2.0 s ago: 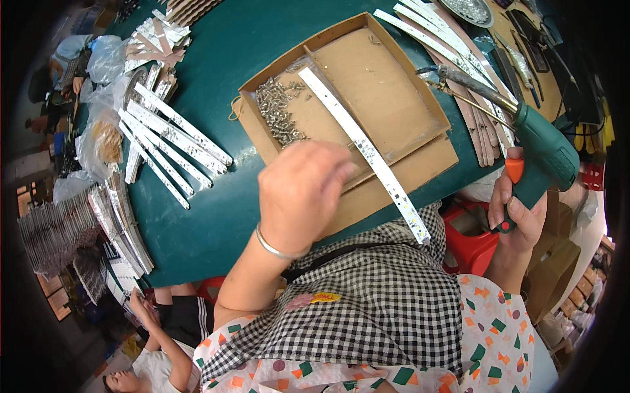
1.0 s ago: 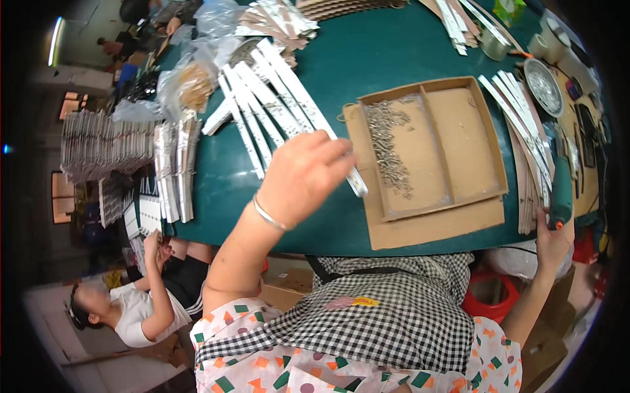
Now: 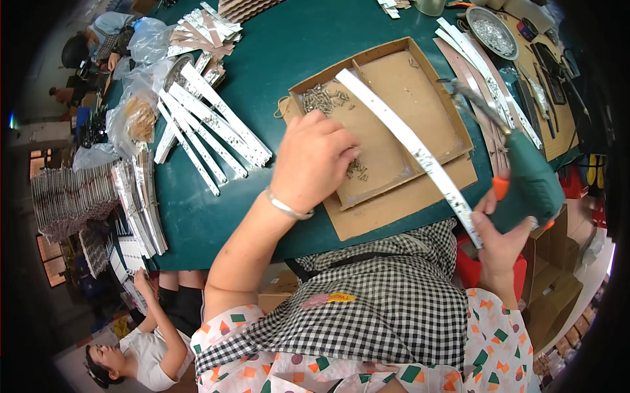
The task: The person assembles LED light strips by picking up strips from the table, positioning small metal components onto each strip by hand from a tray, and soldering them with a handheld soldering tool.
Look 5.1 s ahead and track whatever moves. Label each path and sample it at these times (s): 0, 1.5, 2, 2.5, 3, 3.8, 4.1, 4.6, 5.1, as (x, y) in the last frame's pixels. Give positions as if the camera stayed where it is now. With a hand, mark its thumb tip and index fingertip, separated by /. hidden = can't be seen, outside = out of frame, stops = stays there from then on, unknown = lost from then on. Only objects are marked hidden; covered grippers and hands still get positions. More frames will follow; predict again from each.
green soldering gun: (527, 169) (507, 169) (510, 169) (511, 165) (512, 164) (450, 149) (442, 153) (486, 161) (503, 177)
white LED strip: (419, 150) (393, 161) stops
small metal component: hidden hidden hidden hidden hidden (415, 199) (412, 203) (380, 153) (380, 153)
left hand: (351, 152)/(353, 144) (363, 162)/(364, 160) (344, 114)/(343, 103) (346, 109)/(339, 104) (347, 119)/(344, 113) (413, 212)/(406, 197) (404, 210)/(406, 197) (373, 154)/(372, 152) (372, 155)/(372, 152)
right hand: (474, 214)/(501, 170) (462, 208)/(485, 165) (465, 205)/(489, 164) (468, 200)/(492, 160) (469, 197)/(493, 157) (419, 200)/(424, 185) (418, 202)/(423, 181) (446, 207)/(455, 192) (469, 224)/(486, 185)

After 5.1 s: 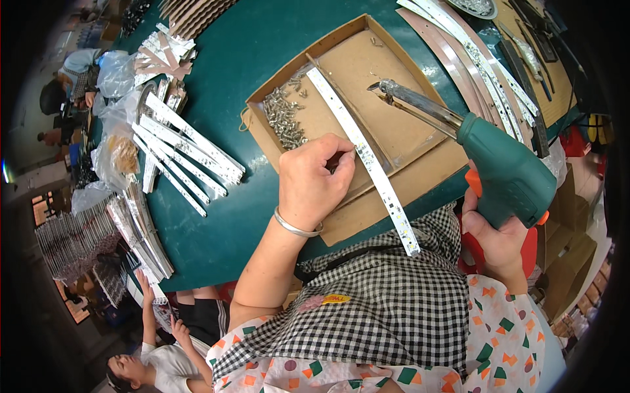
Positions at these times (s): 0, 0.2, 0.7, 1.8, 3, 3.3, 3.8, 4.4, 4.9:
green soldering gun: (497, 159) (503, 165) (485, 167) (521, 145) (533, 71) (560, 92) (495, 136) (475, 139) (486, 140)
white LED strip: (368, 157) (368, 157) (368, 157) (368, 157) (203, 148) (181, 133) (198, 125) stops
white LED strip: hidden hidden hidden hidden hidden hidden (396, 156) (376, 158) (376, 158)
left hand: (347, 152)/(346, 149) (350, 152)/(349, 148) (350, 154)/(349, 150) (350, 156)/(352, 152) (278, 200)/(286, 181) (217, 158)/(228, 145) (259, 153)/(265, 140) (326, 155)/(325, 151) (357, 156)/(354, 146)
right hand: (462, 216)/(478, 171) (468, 227)/(488, 168) (468, 231)/(474, 183) (501, 215)/(500, 157) (529, 100)/(539, 86) (536, 119)/(546, 106) (447, 198)/(466, 155) (432, 190)/(445, 177) (440, 197)/(457, 170)

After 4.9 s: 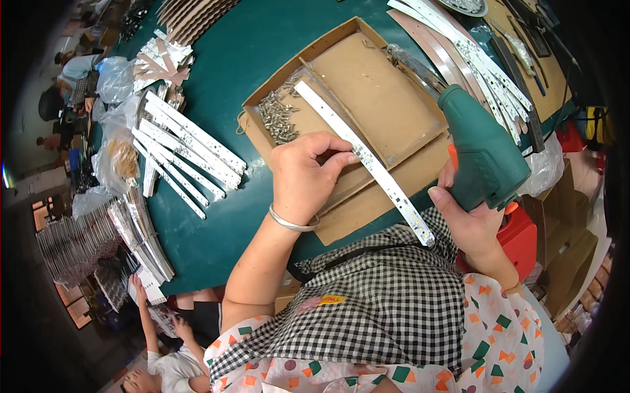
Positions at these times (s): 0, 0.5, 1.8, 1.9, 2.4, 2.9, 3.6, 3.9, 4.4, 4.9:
green soldering gun: (477, 136) (479, 135) (498, 159) (504, 155) (490, 166) (482, 166) (500, 153) (489, 158) (532, 134) (556, 120)
left hand: (351, 157)/(348, 146) (346, 157)/(346, 149) (347, 159)/(349, 151) (348, 160)/(346, 152) (346, 159)/(348, 156) (349, 160)/(351, 156) (349, 159)/(350, 156) (348, 159)/(349, 155) (345, 163)/(343, 155) (402, 227)/(420, 208)
right hand: (434, 194)/(450, 167) (436, 186)/(450, 172) (465, 219)/(476, 159) (469, 218)/(481, 159) (470, 231)/(476, 175) (466, 223)/(469, 179) (483, 219)/(481, 167) (474, 220)/(476, 172) (508, 207)/(497, 149) (513, 148)/(535, 125)

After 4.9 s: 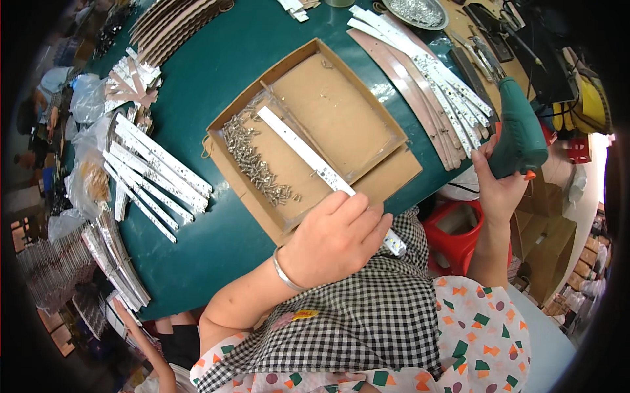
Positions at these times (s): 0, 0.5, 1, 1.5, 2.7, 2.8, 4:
green soldering gun: (518, 120) (482, 74) (464, 66) (534, 112) (418, 180) (418, 180) (413, 143)
white LED strip: (332, 178) (169, 172) (160, 154) stops
white LED strip: hidden hidden hidden (440, 83) (334, 174) (331, 171) (329, 171)
left hand: (367, 239)/(384, 219) (221, 216)/(224, 196) (188, 195)/(193, 182) (265, 113)/(263, 108) (275, 162)/(269, 154) (280, 166)/(272, 157) (307, 173)/(302, 164)
right hand: (475, 152)/(497, 127) (481, 103)/(491, 80) (467, 97)/(475, 69) (492, 158)/(509, 119) (385, 230)/(393, 207) (383, 228)/(393, 200) (382, 199)/(396, 170)

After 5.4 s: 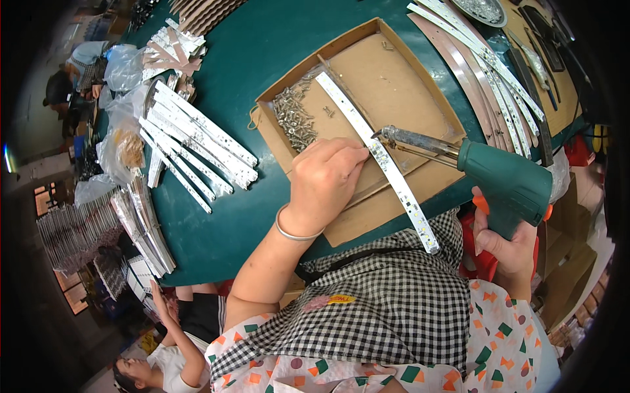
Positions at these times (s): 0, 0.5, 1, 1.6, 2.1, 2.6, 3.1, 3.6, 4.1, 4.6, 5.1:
green soldering gun: (497, 177) (489, 174) (513, 162) (585, 139) (549, 85) (576, 125) (565, 145) (498, 174) (497, 178) (495, 179) (477, 183)
white LED strip: (382, 157) (382, 157) (382, 157) (382, 156) (271, 115) (203, 122) stops
white LED strip: hidden hidden hidden hidden hidden (507, 60) (433, 131) (394, 153) (390, 156) (388, 157) (381, 161)
left hand: (359, 157)/(361, 153) (359, 158)/(362, 156) (357, 159)/(361, 155) (405, 227)/(426, 209) (324, 209)/(340, 183) (226, 163)/(237, 151) (280, 140)/(284, 126) (335, 119)/(328, 113) (311, 108)/(308, 99) (313, 127)/(305, 124) (364, 165)/(357, 156)
right hand: (476, 237)/(486, 185) (472, 235)/(477, 191) (495, 231)/(495, 171) (540, 161)/(563, 138) (543, 108)/(557, 88) (556, 129)/(566, 114) (514, 203)/(537, 151) (451, 227)/(472, 179) (447, 230)/(469, 182) (446, 226)/(466, 179) (433, 225)/(444, 217)

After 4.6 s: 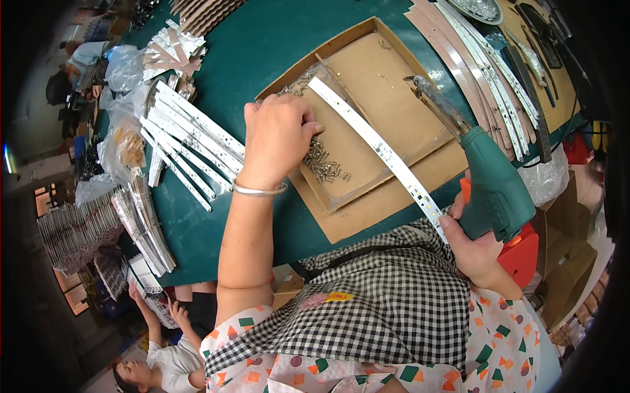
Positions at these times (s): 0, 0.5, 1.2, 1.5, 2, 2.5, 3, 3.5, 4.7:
green soldering gun: (492, 175) (474, 178) (466, 176) (464, 175) (499, 177) (495, 170) (493, 180) (493, 177) (500, 176)
left hand: (311, 125)/(303, 122) (362, 162)/(354, 153) (362, 157)/(358, 150) (358, 157)/(358, 153) (358, 158)/(363, 156) (357, 156)/(361, 153) (357, 157)/(363, 154) (358, 156)/(363, 152) (361, 156)/(358, 152)
right hand: (444, 222)/(463, 175) (431, 221)/(442, 212) (429, 224)/(443, 208) (430, 224)/(441, 194) (479, 237)/(486, 179) (472, 232)/(475, 184) (467, 242)/(474, 193) (471, 237)/(478, 186) (477, 236)/(487, 180)

